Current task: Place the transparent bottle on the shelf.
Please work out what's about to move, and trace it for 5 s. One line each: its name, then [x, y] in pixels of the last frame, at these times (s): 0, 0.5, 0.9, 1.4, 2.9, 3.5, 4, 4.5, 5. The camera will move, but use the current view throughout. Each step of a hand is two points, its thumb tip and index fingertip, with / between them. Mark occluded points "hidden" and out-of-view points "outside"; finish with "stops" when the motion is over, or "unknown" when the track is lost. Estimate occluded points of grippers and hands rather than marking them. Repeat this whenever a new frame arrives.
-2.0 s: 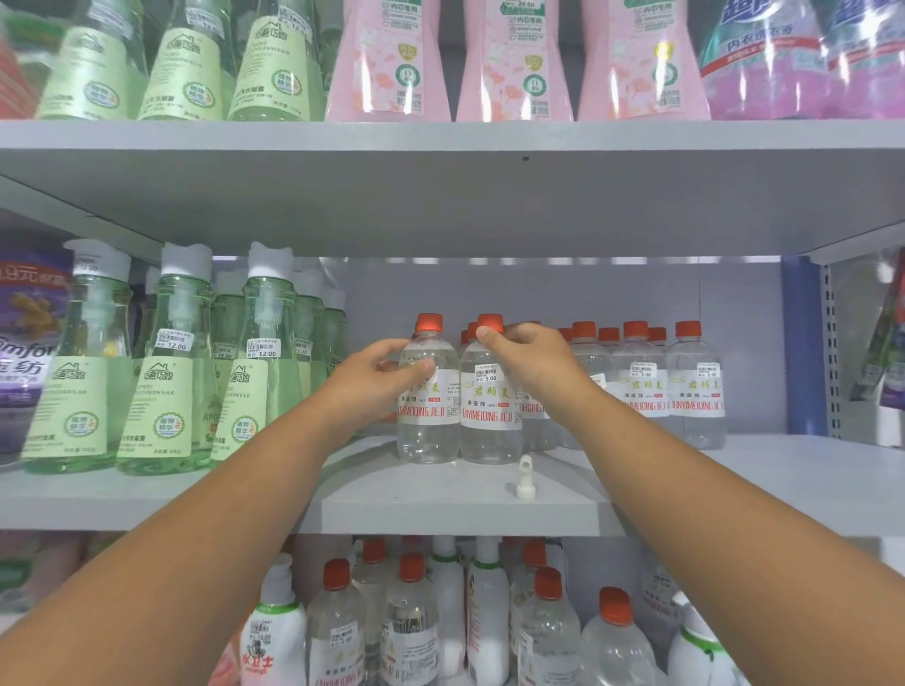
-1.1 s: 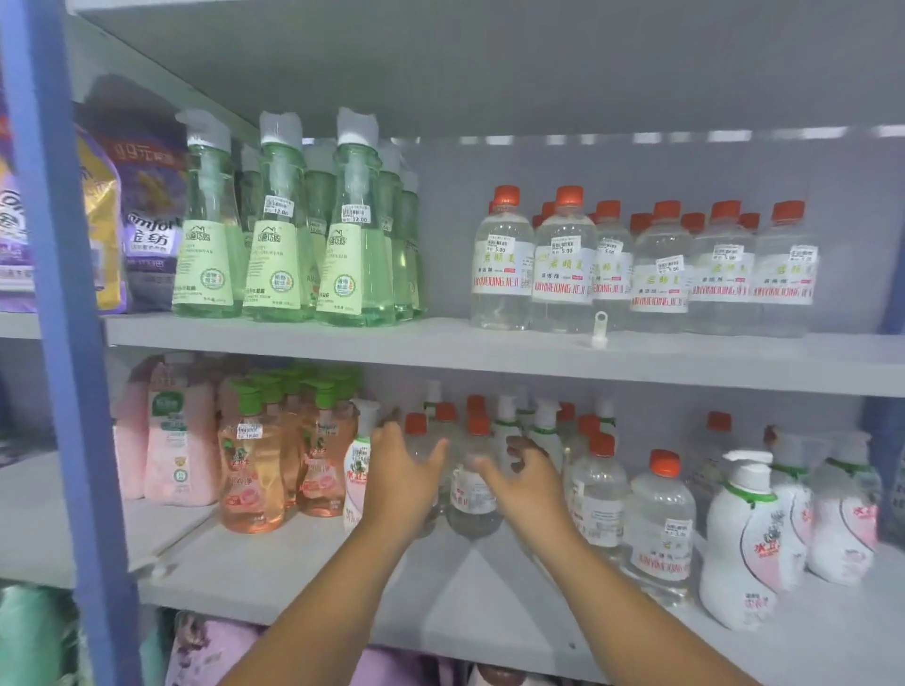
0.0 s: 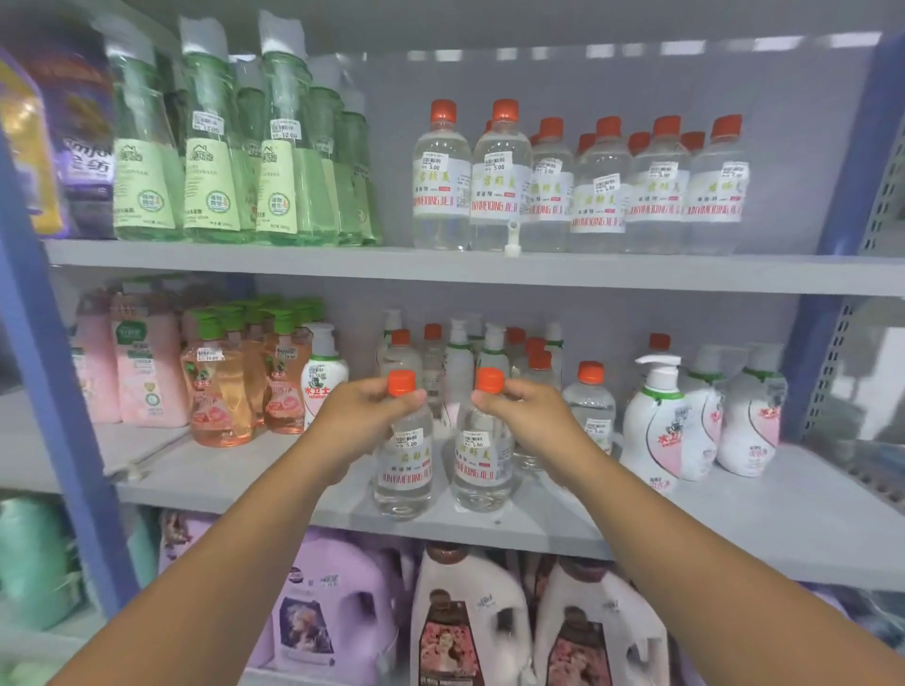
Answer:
clear bottle with red cap: [403, 447] [624, 275] [635, 138] [575, 186] [557, 193] [558, 165] stops
clear bottle with red cap: [484, 443] [716, 345] [737, 162] [636, 191] [615, 200] [651, 188] stops
clear bottle with red cap: [537, 382] [537, 382] [537, 382] [537, 382] [537, 382] [537, 382] [536, 412] [521, 423] [829, 359]
clear bottle with red cap: [588, 413] [588, 413] [588, 413] [588, 413] [588, 413] [588, 413] [584, 431] [586, 434] outside
left hand: [424, 389]/[422, 389] [736, 93]/[640, 143] outside/[640, 48] [608, 87]/[589, 91] [576, 111]/[578, 111] [569, 268]/[553, 248] [555, 405]/[518, 371] [539, 427]/[525, 388] outside/[769, 251]
right hand: [472, 390]/[471, 391] [802, 214]/[733, 240] [784, 33]/[759, 62] [642, 102]/[633, 135] [623, 111]/[626, 116] [677, 324]/[678, 298] [573, 446]/[608, 404] [568, 452]/[591, 414] outside

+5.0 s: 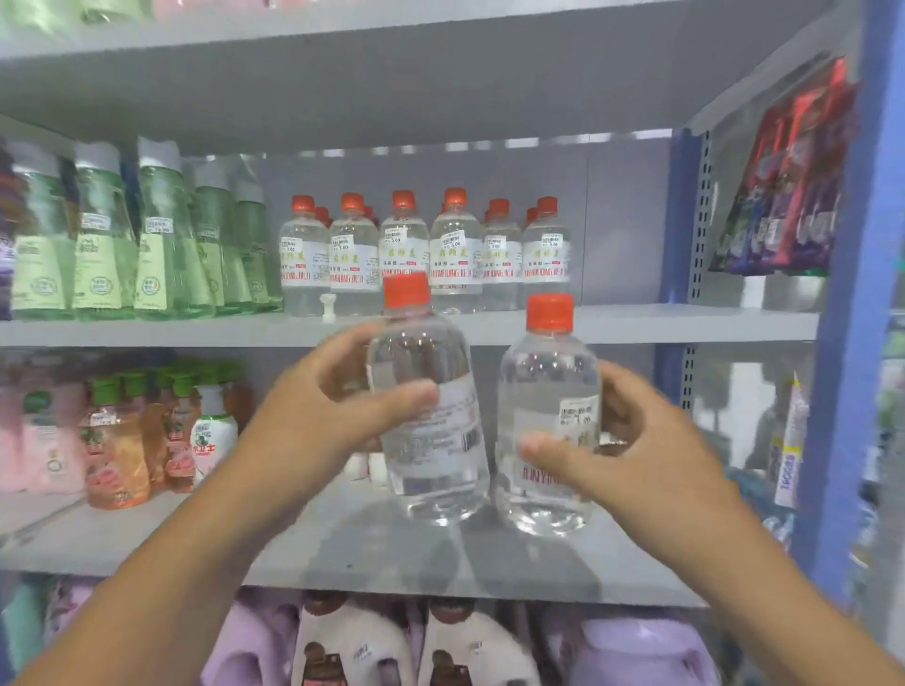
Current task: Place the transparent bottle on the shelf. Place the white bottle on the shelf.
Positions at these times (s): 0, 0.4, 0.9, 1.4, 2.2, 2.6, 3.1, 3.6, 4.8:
clear bottle with red cap: [427, 403] [505, 229] [516, 253] [510, 260] [507, 261] [507, 260] [510, 261] [507, 250] [507, 250]
clear bottle with red cap: [547, 417] [622, 227] [577, 249] [563, 256] [560, 259] [561, 259] [562, 257] [562, 255] [562, 247]
white pump bottle with pink label: [515, 462] [515, 462] [515, 462] [515, 462] [515, 462] [515, 462] [515, 462] [515, 462] [424, 467]
left hand: [434, 402]/[415, 323] [547, 194]/[497, 178] [544, 233]/[499, 170] [532, 250]/[507, 197] [523, 200]/[501, 209] [528, 200]/[497, 209] [525, 183]/[502, 178] [470, 234]/[447, 189] [445, 475]/[421, 439]
right hand: [530, 459]/[550, 373] [601, 223]/[621, 204] [561, 255]/[571, 218] [540, 265]/[561, 236] [546, 193]/[551, 195] [554, 194]/[561, 200] [557, 190]/[560, 200] [555, 200]/[559, 212] [537, 465]/[561, 450]

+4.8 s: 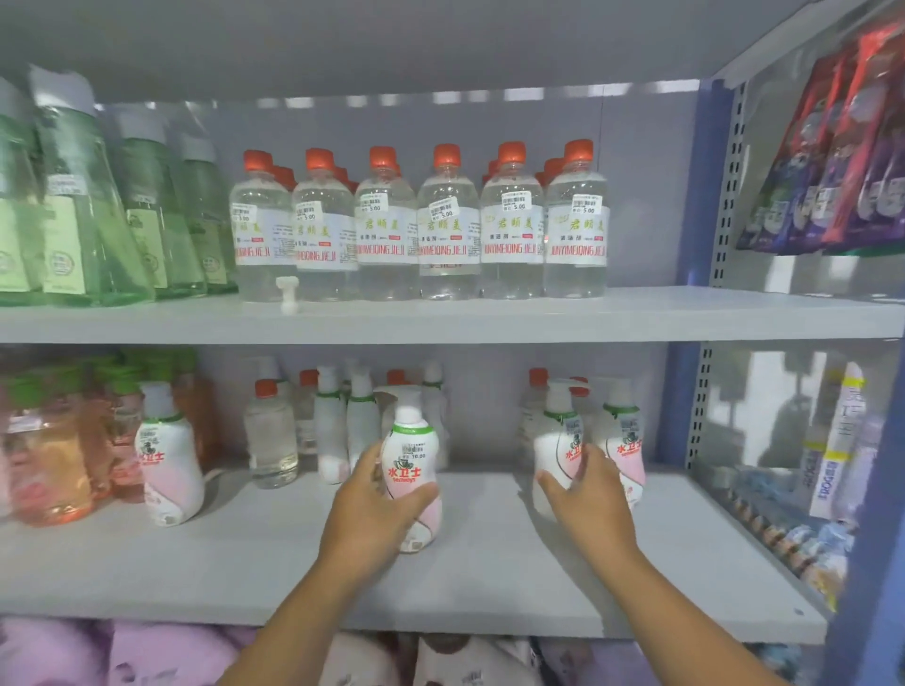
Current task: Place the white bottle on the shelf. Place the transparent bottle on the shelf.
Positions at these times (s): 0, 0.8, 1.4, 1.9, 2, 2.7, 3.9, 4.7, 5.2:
clear bottle with red cap: [270, 436] [256, 425] [249, 462] [271, 376] [345, 259] [523, 219] stops
clear bottle with red cap: [396, 382] [339, 428] [343, 461] [454, 348] [592, 186] [633, 194] [611, 211] [608, 215] [604, 217]
white pump bottle with pink label: [410, 474] [360, 465] stops
left hand: [435, 491]/[407, 447] [262, 431]/[253, 446] [282, 473]/[255, 452] [335, 452]/[300, 327] [414, 312]/[368, 214] [566, 218]/[519, 220] [548, 253]/[504, 221] [551, 264]/[496, 214] [549, 257]/[499, 213]
right hand: [540, 472]/[566, 454] [376, 452]/[393, 437] [373, 479]/[399, 453] [470, 400]/[491, 326] [552, 256]/[563, 219] [597, 210]/[607, 200] [582, 247]/[606, 218] [584, 259]/[610, 222] [585, 263]/[613, 228]

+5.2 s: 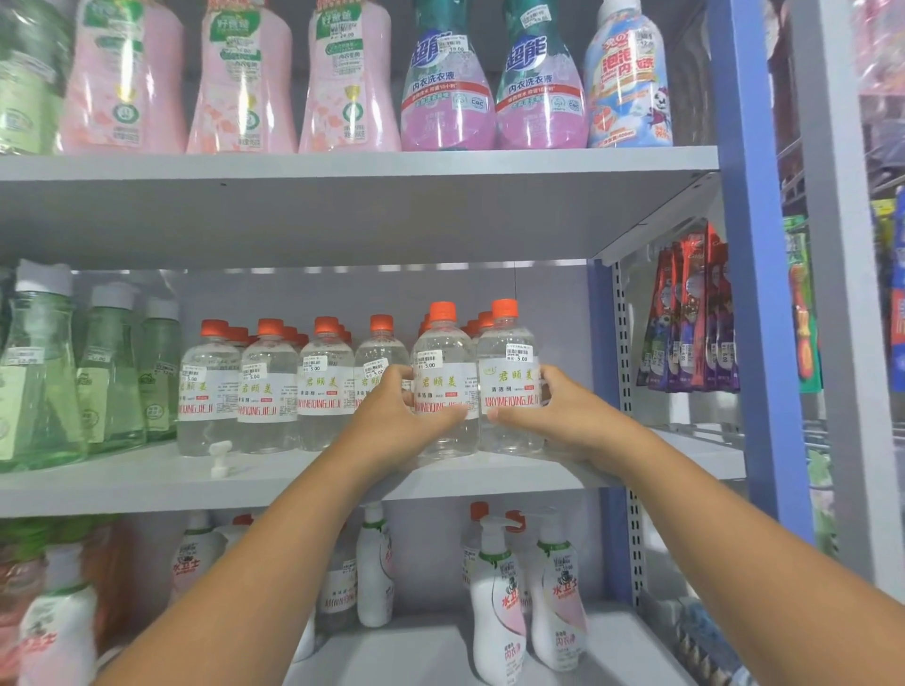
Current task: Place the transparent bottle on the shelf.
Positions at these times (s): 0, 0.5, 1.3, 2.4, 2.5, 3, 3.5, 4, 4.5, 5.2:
clear bottle with red cap: [338, 577] [338, 577] [338, 577] [338, 577] [338, 577] [162, 590] [114, 669] outside [5, 628] [244, 386]
clear bottle with red cap: [255, 563] [255, 563] [255, 563] [255, 563] [255, 563] [245, 587] [189, 655] outside outside [272, 376]
white pump bottle with pink label: [305, 634] [305, 634] [269, 600] [168, 579] stops
white pump bottle with green collar: hidden hidden [293, 578] [415, 570] stops
left hand: [464, 412]/[423, 372] [470, 402]/[423, 363] [259, 632]/[226, 614] [238, 526]/[234, 526] [241, 524]/[241, 533] [215, 538]/[215, 541] [167, 636]/[180, 597] outside/[169, 661] outside [316, 386]/[279, 360]
right hand: [495, 417]/[516, 386] [492, 419]/[512, 376] [272, 602]/[294, 598] [313, 536]/[336, 524] [309, 528]/[331, 523] [321, 532]/[324, 536] [280, 635]/[307, 595] outside/[291, 656] [94, 679]/[206, 530] [296, 388]/[384, 336]

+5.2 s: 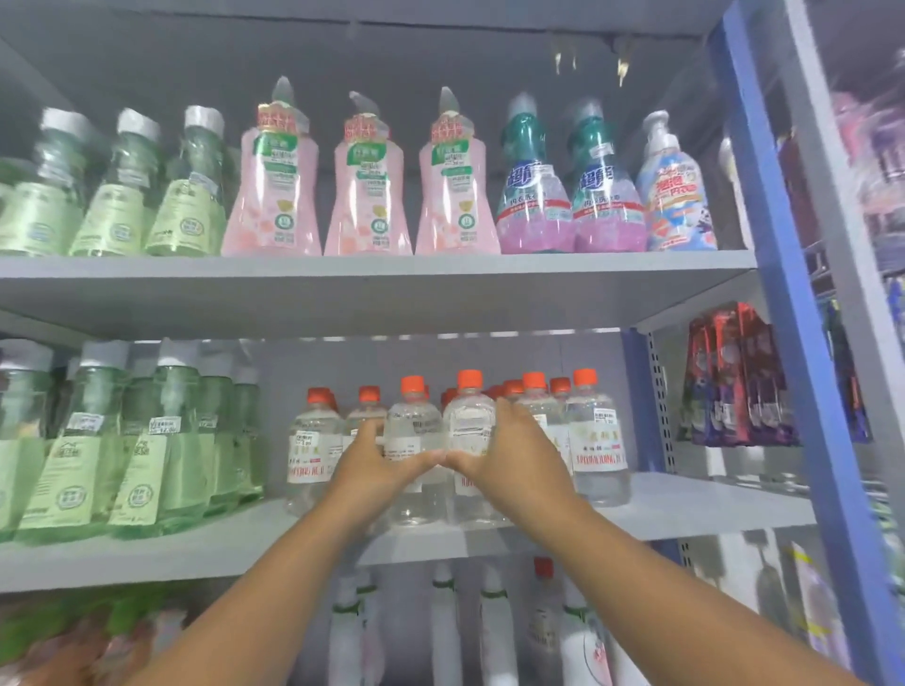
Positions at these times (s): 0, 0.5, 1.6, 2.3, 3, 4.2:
left hand: [451, 450]/[401, 426] [425, 476]/[412, 447] [423, 479]/[415, 455] [431, 490]/[411, 459] [438, 483]/[410, 457] [423, 462]/[388, 429]
right hand: [432, 451]/[490, 403] [439, 445]/[491, 408] [465, 386]/[472, 383] [468, 386]/[476, 386] [464, 388]/[491, 394] [639, 447]/[646, 418]

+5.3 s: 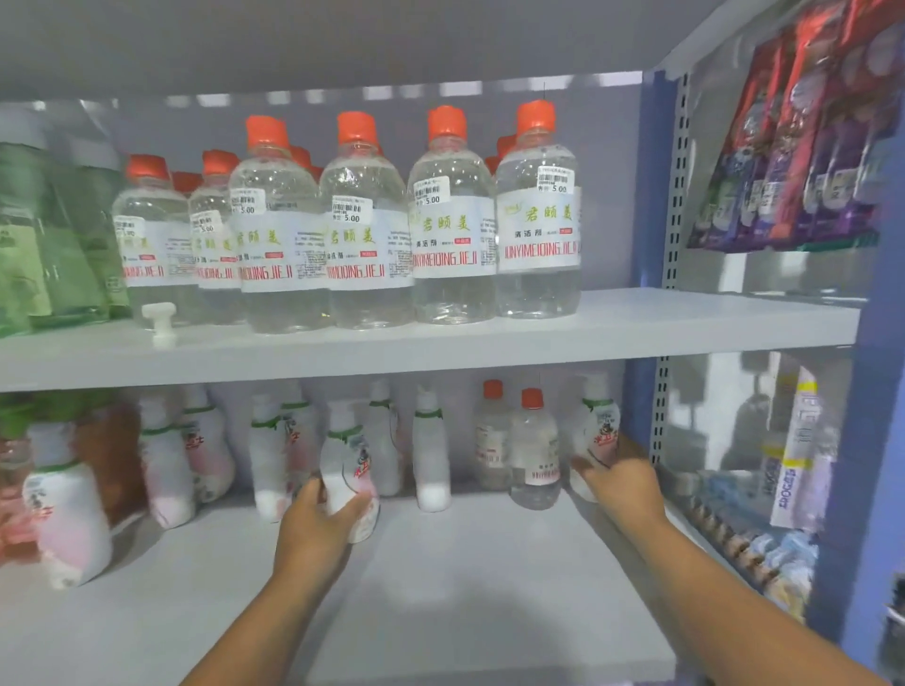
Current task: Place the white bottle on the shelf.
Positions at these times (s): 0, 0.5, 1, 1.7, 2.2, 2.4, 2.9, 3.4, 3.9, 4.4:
clear bottle with red cap: [492, 436] [493, 437] [494, 439] [288, 630] outside outside [72, 249] [97, 248] [113, 249] [101, 244]
clear bottle with red cap: [534, 450] [492, 419] [497, 438] outside hidden hidden outside [31, 225] [141, 237] [176, 240]
right hand: [575, 462]/[591, 454] [515, 470]/[532, 451] [516, 489]/[543, 465] outside/[429, 567] outside outside/[3, 110] [96, 259]/[186, 218] [118, 148]/[175, 141] [165, 151]/[200, 153] [232, 50]/[251, 12]

